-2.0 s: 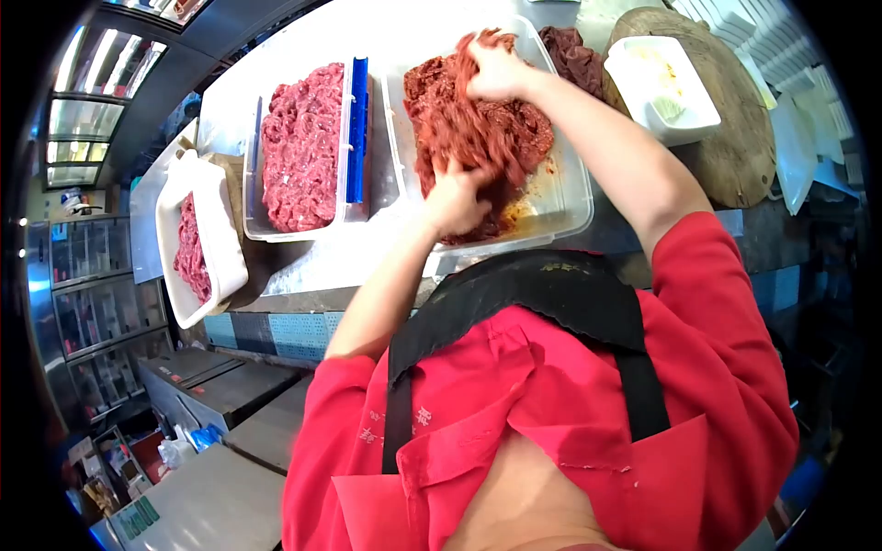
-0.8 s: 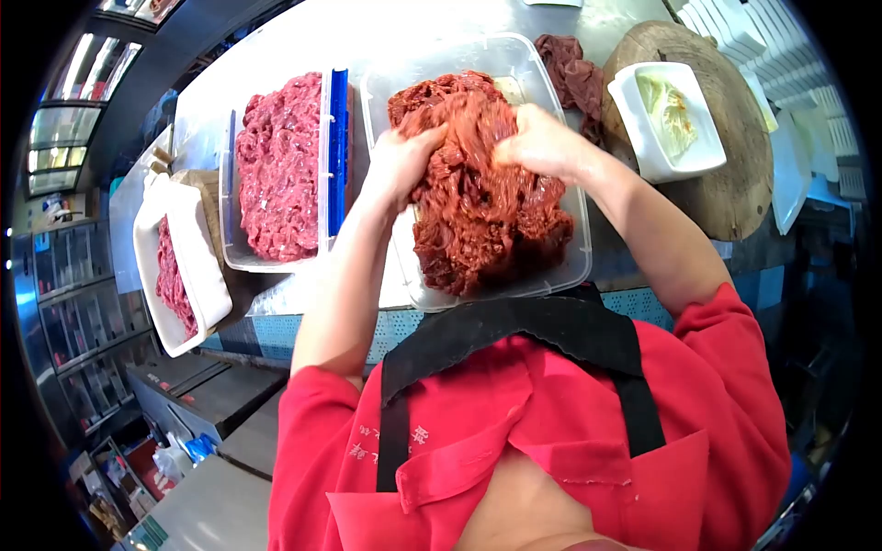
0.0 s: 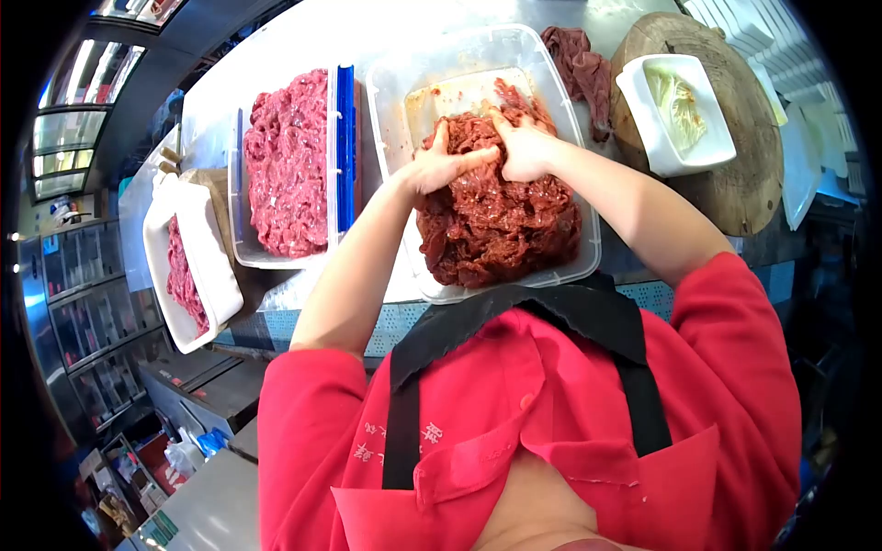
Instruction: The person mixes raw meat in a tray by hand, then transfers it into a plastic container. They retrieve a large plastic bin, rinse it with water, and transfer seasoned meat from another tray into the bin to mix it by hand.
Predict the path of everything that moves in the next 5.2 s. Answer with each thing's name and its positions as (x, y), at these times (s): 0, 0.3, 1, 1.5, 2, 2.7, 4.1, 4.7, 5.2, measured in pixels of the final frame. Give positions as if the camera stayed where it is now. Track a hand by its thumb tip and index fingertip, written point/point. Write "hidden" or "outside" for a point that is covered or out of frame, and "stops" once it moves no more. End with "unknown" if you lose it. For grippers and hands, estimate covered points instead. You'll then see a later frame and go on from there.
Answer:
seasoned reddish-brown meat: (493, 196) (498, 216) (490, 184) (493, 177) (484, 174) (489, 169) (484, 175) (486, 175) (478, 193)
left hand: (492, 159)/(432, 130) (474, 159)/(482, 149) (417, 170)/(429, 154) (473, 86)/(453, 79) (428, 97)/(445, 96) (459, 150)/(472, 158) (468, 178)/(455, 146) (452, 145)/(419, 143) (444, 112)/(449, 111)
right hand: (506, 172)/(501, 111) (499, 195)/(483, 146) (487, 244)/(441, 205) (467, 108)/(483, 74) (479, 93)/(472, 91) (467, 198)/(497, 151) (490, 117)/(481, 75) (525, 202)/(536, 128) (465, 139)/(459, 122)

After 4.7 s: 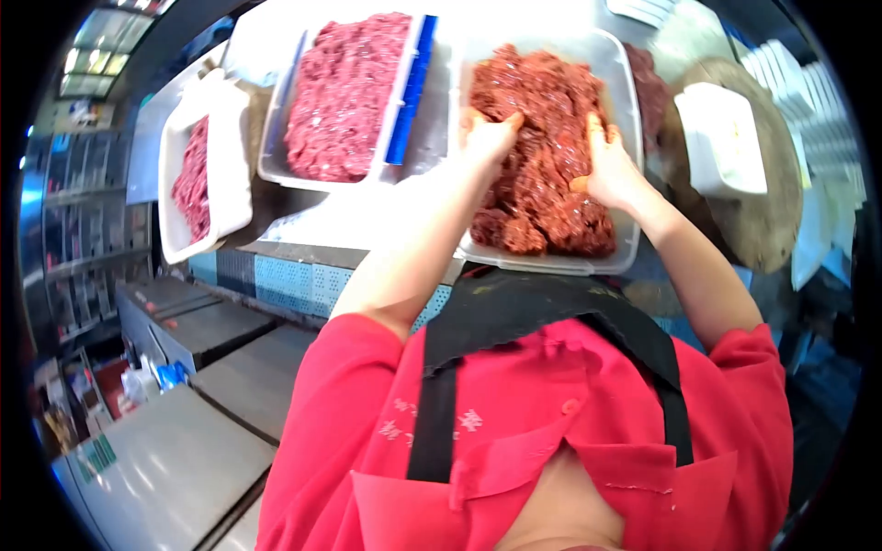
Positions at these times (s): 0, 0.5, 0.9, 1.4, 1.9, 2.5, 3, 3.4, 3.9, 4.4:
seasoned reddish-brown meat: (540, 152) (545, 153) (549, 154) (547, 150) (549, 141) (551, 167) (558, 159) (545, 155) (539, 139) (553, 146)
left hand: (513, 116)/(478, 108) (538, 69)/(534, 75) (532, 212)/(543, 197) (513, 225)/(537, 201) (512, 103)/(516, 97) (545, 85)/(539, 101) (530, 143)/(541, 107) (518, 146)/(516, 118) (530, 144)/(496, 128) (555, 62)/(551, 72)
right hand: (575, 184)/(599, 119) (551, 97)/(544, 85) (572, 144)/(546, 121) (575, 92)/(561, 72) (565, 212)/(541, 202) (551, 131)/(535, 100) (587, 128)/(571, 88) (570, 141)/(549, 125) (539, 171)/(563, 134) (564, 85)/(561, 62)

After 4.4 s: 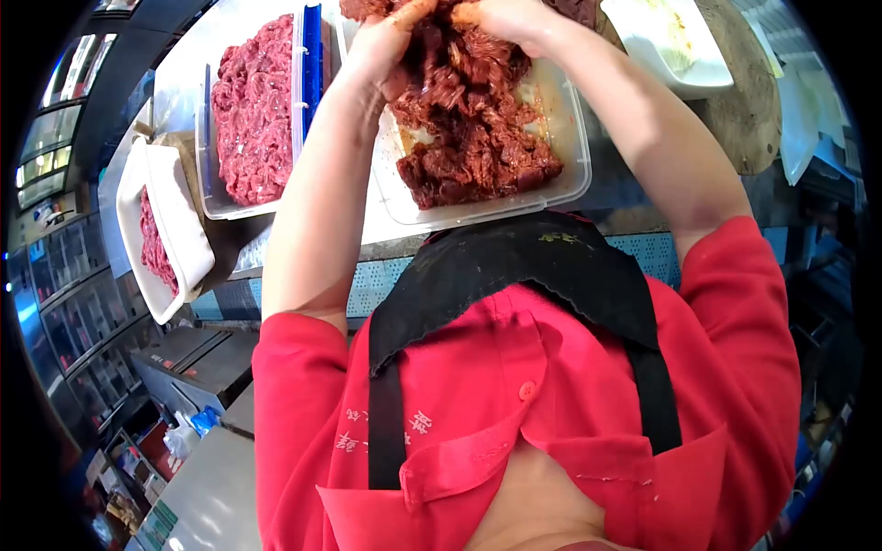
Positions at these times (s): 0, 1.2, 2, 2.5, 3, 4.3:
seasoned reddish-brown meat: (466, 94) (461, 107) (471, 108) (469, 110) (478, 107) (477, 98)
left hand: (433, 6)/(437, 18) (405, 48)/(412, 42) (421, 61)/(373, 52) (449, 81)/(444, 72) (454, 145)/(460, 125) (420, 59)/(423, 19)
right hand: (458, 26)/(450, 3) (475, 181)/(455, 183) (519, 103)/(498, 64) (465, 107)/(453, 87) (476, 106)/(447, 74) (470, 43)/outside

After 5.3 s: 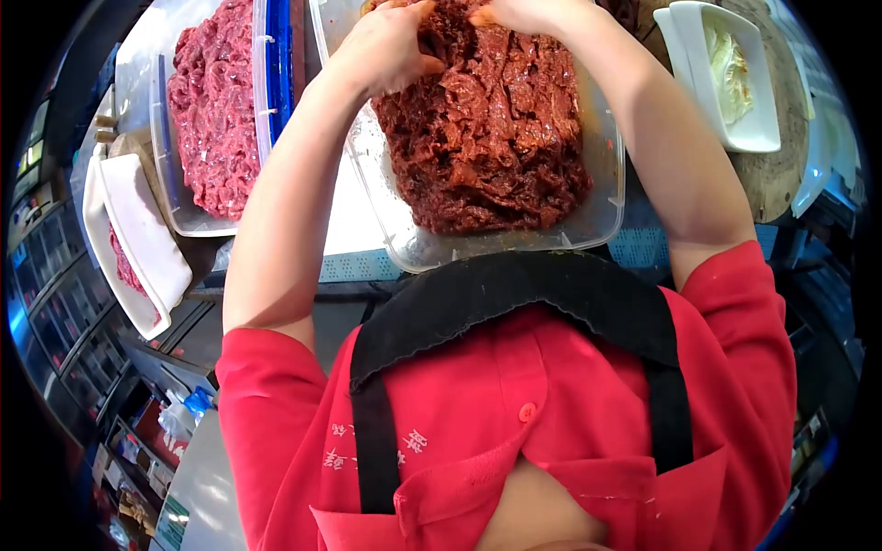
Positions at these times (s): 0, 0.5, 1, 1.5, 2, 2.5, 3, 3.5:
seasoned reddish-brown meat: (480, 117) (478, 105) (476, 103) (474, 86) (477, 93) (476, 89) (477, 91) (508, 90)
left hand: (419, 34)/outside (454, 122)/(459, 79) (430, 154)/(454, 120) (418, 56)/(427, 23) (428, 50)/outside (460, 203)/(455, 135) (480, 177)/(448, 107) (477, 169)/(495, 113)
right hand: (492, 13)/outside (517, 127)/(486, 84) (537, 140)/(507, 116) (517, 28)/(512, 30) (456, 26)/outside (530, 195)/(535, 144) (519, 166)/(525, 88) (532, 197)/(523, 177)

